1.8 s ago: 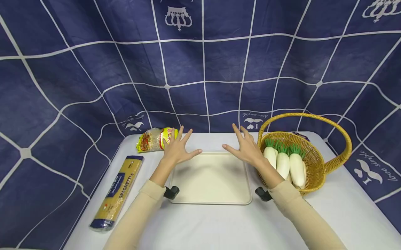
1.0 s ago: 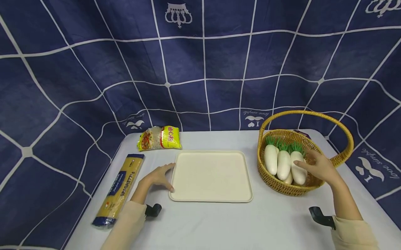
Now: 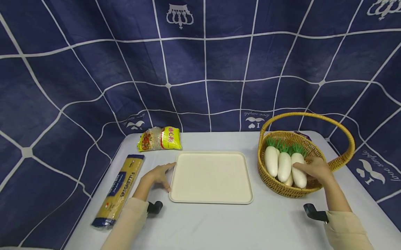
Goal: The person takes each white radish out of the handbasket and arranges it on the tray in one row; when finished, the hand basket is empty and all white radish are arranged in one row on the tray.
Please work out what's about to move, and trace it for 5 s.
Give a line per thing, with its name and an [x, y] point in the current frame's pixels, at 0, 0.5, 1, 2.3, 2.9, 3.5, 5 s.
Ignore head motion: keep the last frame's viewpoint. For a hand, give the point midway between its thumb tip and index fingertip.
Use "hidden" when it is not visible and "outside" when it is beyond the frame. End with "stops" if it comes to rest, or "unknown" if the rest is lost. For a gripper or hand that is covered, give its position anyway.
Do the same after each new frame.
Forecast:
white radish with green leaves: [299, 169] [305, 167] hidden [243, 173] [224, 175] [204, 175] [187, 177]

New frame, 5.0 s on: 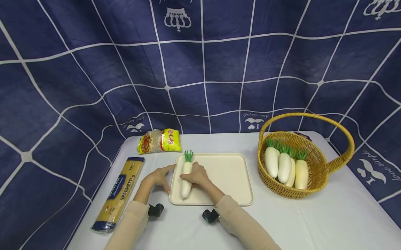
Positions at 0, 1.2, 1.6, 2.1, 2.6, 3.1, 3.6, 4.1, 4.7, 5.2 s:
right hand: [183, 175] [182, 175] [183, 176] [187, 171] [202, 169] [228, 166] [264, 161] [293, 162] [293, 167] [289, 166]

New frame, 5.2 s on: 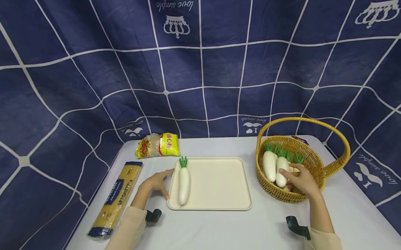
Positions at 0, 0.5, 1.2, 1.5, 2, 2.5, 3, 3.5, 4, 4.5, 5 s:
white radish with green leaves: [282, 170] [282, 171] [285, 170] [286, 169] [286, 172] [282, 177] [268, 178] [251, 178] [236, 177] [225, 177] [217, 175]
right hand: [287, 169] [286, 169] [292, 168] [293, 167] [293, 171] [286, 176] [270, 178] [252, 175] [237, 175] [225, 175] [217, 174]

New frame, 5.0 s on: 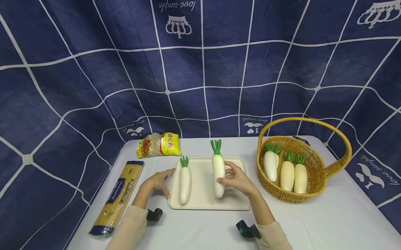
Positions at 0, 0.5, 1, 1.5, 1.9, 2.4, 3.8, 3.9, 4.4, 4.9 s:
white radish with green leaves: [219, 174] [213, 174] [210, 176] [204, 180] [202, 182] [200, 183] [196, 182] stops
right hand: [218, 173] [211, 173] [208, 175] [203, 179] [200, 181] [198, 182] [195, 182] stops

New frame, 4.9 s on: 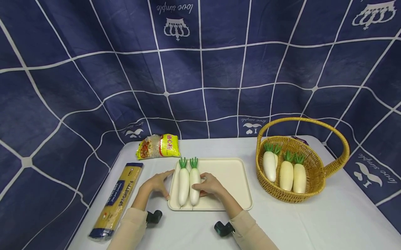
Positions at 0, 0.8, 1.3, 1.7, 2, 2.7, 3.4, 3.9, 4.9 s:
right hand: [193, 185] [196, 185] [196, 187] [195, 187] [198, 184] [219, 171] [261, 159] [273, 163] [274, 166]

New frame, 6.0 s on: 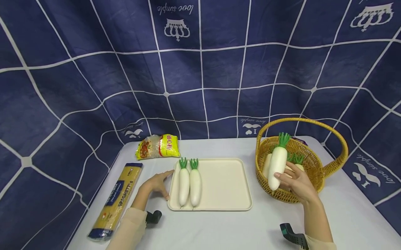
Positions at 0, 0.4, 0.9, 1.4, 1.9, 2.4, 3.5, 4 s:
white radish with green leaves: [277, 167] [269, 171] [255, 174] [238, 176] [226, 178] [220, 180] [212, 186] [208, 187]
right hand: [280, 168] [271, 173] [258, 175] [239, 177] [227, 178] [220, 181] [211, 187] [207, 189]

